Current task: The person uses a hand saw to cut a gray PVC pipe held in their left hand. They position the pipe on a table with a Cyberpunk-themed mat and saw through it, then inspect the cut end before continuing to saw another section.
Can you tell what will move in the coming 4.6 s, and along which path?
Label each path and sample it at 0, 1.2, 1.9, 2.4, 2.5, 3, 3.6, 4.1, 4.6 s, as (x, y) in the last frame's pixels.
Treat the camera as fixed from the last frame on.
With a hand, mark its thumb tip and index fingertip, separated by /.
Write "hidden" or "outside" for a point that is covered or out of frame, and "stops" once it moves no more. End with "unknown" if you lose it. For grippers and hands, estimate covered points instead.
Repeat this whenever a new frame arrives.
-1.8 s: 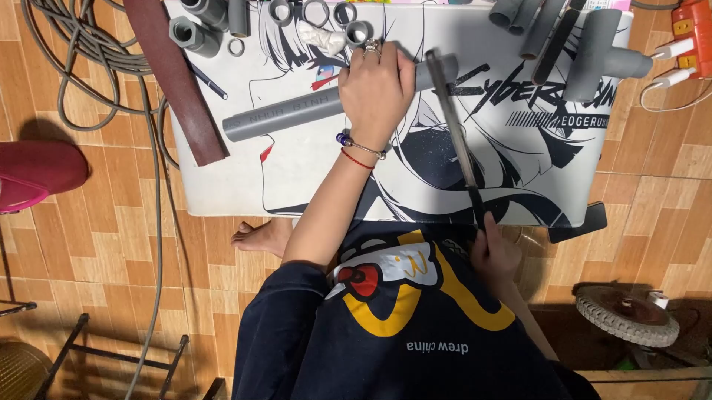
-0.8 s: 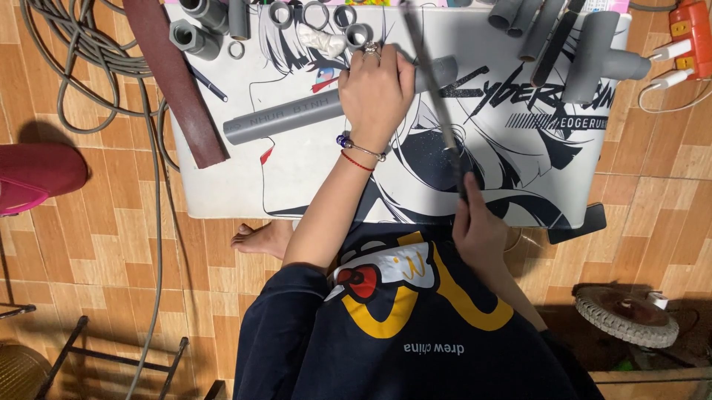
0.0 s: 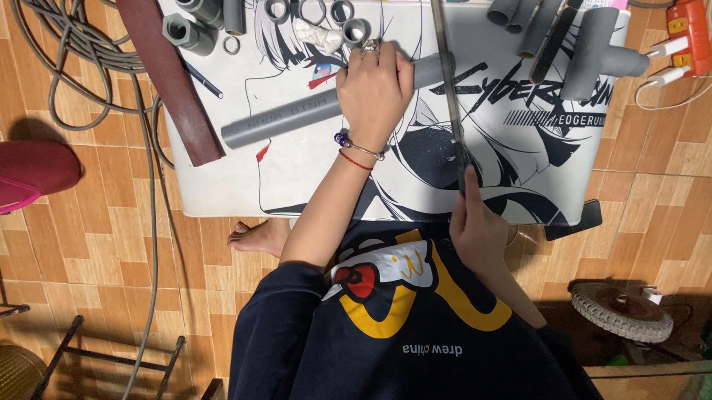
black-handled hand saw: (453, 106) (446, 90) (442, 111) (478, 103) (466, 99) (447, 102) (446, 91) (448, 85) (447, 77)
right hand: (462, 200)/(473, 170) (462, 174)/(464, 144) (454, 202)/(460, 171) (477, 179)/(493, 150) (475, 181)/(487, 153) (456, 180)/(463, 151) (459, 177)/(461, 145) (453, 169)/(462, 137) (454, 161)/(468, 142)

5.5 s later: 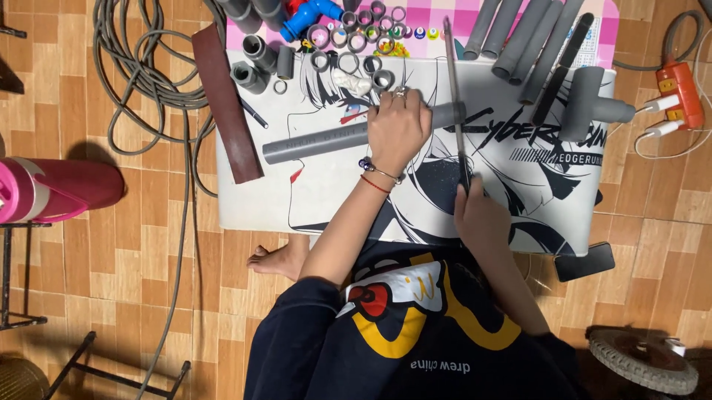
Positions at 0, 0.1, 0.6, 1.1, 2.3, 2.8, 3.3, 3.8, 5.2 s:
long gray PVC pipe: (365, 133) (364, 136) (366, 130) (366, 138) (364, 142) (363, 143) (363, 142) (365, 138) (352, 167)
black-handled hand saw: (458, 120) (456, 117) (461, 126) (460, 130) (458, 135) (455, 123) (454, 127) (454, 113) (485, 131)
left hand: (419, 103)/(414, 103) (417, 103)/(411, 102) (424, 109)/(416, 105) (420, 108)/(413, 105) (416, 111)/(410, 109) (417, 113)/(411, 107) (419, 114)/(413, 108) (418, 111)/(414, 105) (416, 149)/(407, 121)
right hand: (462, 186)/(471, 188) (461, 185)/(473, 185) (466, 195)/(476, 194) (465, 199)/(476, 199) (468, 205)/(479, 203) (463, 194)/(475, 190) (461, 198)/(471, 193) (460, 181)/(471, 188) (516, 188)/(507, 197)

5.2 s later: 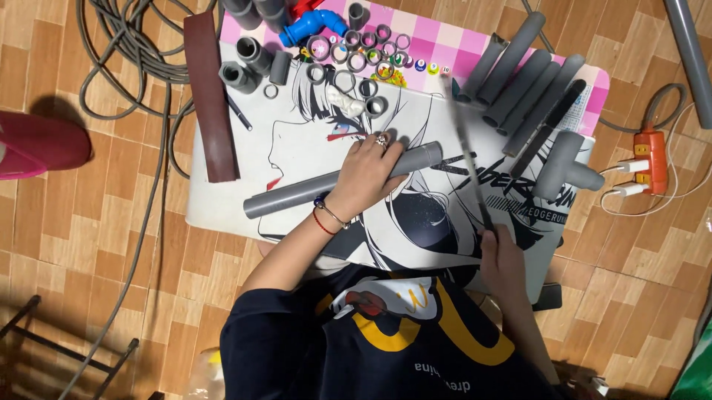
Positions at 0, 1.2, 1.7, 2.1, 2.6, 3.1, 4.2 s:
long gray PVC pipe: (340, 181) (349, 172) (349, 173) (350, 173) (349, 171) (353, 171) (357, 175)
black-handled hand saw: (472, 169) (463, 190) (449, 186) (449, 183) (445, 164) (449, 167) (449, 168)
left hand: (406, 176)/(403, 147) (418, 170)/(414, 143) (425, 171)/(422, 145) (428, 168)/(420, 148) (426, 172)/(422, 150) stops
right hand: (490, 230)/(479, 234) (476, 254)/(477, 247) (460, 247)/(465, 245) (456, 245)/(463, 242) (443, 231)/(448, 229) (446, 236)/(450, 236) (447, 231)/(455, 227)

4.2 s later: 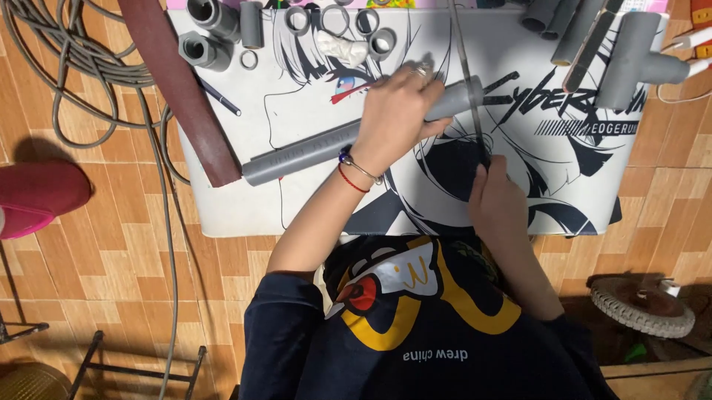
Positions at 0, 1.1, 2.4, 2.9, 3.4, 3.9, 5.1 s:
left hand: (441, 115)/(434, 87) (439, 110)/(437, 82) (459, 111)/(432, 69) (449, 109)/(438, 70) (445, 113)/(442, 77) (448, 110)/(443, 74) (448, 109)/(441, 70)
right hand: (481, 173)/(490, 165) (487, 185)/(494, 184) (490, 171)/(496, 167) (489, 162)/(498, 162) (482, 169)/(494, 172) (481, 166)/(489, 165) (493, 176)/(497, 172)

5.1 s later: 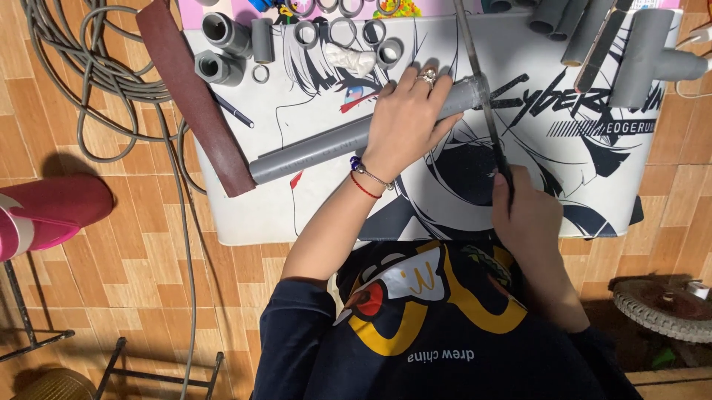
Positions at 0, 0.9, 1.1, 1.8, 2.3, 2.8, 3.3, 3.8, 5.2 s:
black-handled hand saw: (484, 98) (476, 98) (479, 115) (500, 147) (494, 96) (474, 93) (470, 86) (473, 114) (473, 93)
left hand: (453, 112)/(444, 73) (449, 108)/(448, 76) (446, 102)/(442, 67) (454, 112)/(441, 71) (452, 105)/(435, 69) (456, 107)/(439, 79) (457, 105)/(438, 79) (450, 99)/(433, 74) (470, 116)/(453, 94)
right hand: (502, 178)/(506, 173) (496, 173)/(504, 176) (495, 196)/(506, 201) (533, 226)/(541, 230) (522, 191)/(530, 181) (487, 169)/(497, 164) (487, 164)/(499, 157) (494, 196)/(505, 193) (490, 166)/(497, 167)

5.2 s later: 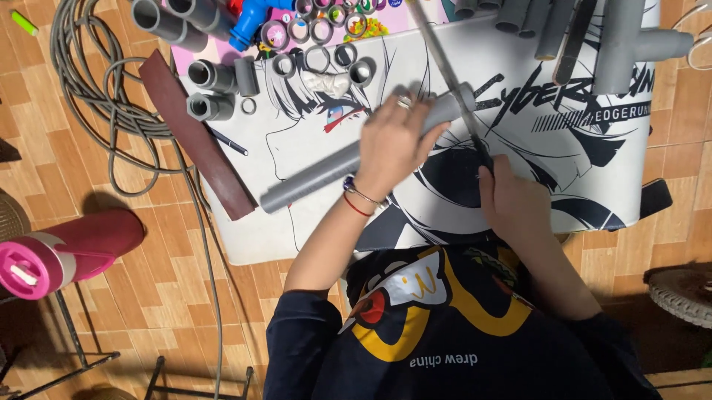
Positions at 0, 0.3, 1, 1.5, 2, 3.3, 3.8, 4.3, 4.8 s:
long gray PVC pipe: (365, 152) (361, 149) (349, 141) (354, 146) (357, 145) (356, 148) (359, 147) (354, 142) (347, 156)
black-handled hand saw: (458, 98) (458, 115) (535, 129) (496, 105) (502, 113) (479, 116) (486, 108) (519, 102) (573, 87)
left hand: (450, 123)/(430, 104) (440, 111)/(417, 97) (417, 109)/(401, 83) (416, 97)/(406, 80) (385, 83)/(376, 64) (434, 124)/(400, 114) (425, 113)/(380, 110) (306, 201)/(269, 166) (288, 248)/(278, 212)
right hand: (483, 168)/(493, 168) (488, 190)/(503, 181) (569, 211)/(573, 213) (531, 167)/(547, 165) (536, 174)/(546, 173) (514, 182)/(524, 179) (510, 182)/(514, 183) (530, 176)/(527, 172) (558, 172)/(548, 173)

